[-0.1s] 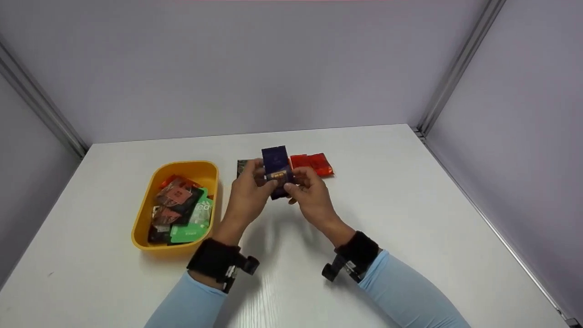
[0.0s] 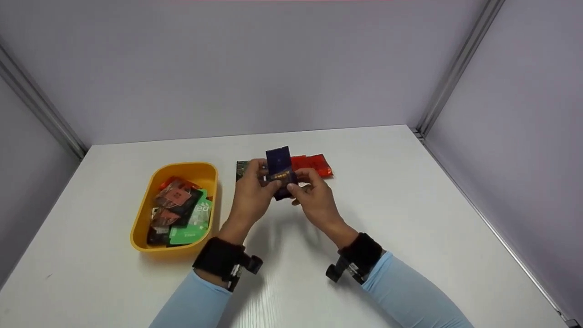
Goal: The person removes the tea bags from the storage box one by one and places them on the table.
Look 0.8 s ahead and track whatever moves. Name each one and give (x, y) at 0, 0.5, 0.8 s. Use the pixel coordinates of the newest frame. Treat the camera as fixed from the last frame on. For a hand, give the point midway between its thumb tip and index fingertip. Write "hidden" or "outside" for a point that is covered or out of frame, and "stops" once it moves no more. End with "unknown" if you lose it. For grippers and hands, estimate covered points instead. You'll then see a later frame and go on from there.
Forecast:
dark blue tea packet: (281, 172) (312, 162) (335, 149)
left hand: (274, 172) (302, 163) (308, 175)
right hand: (288, 180) (318, 168) (341, 151)

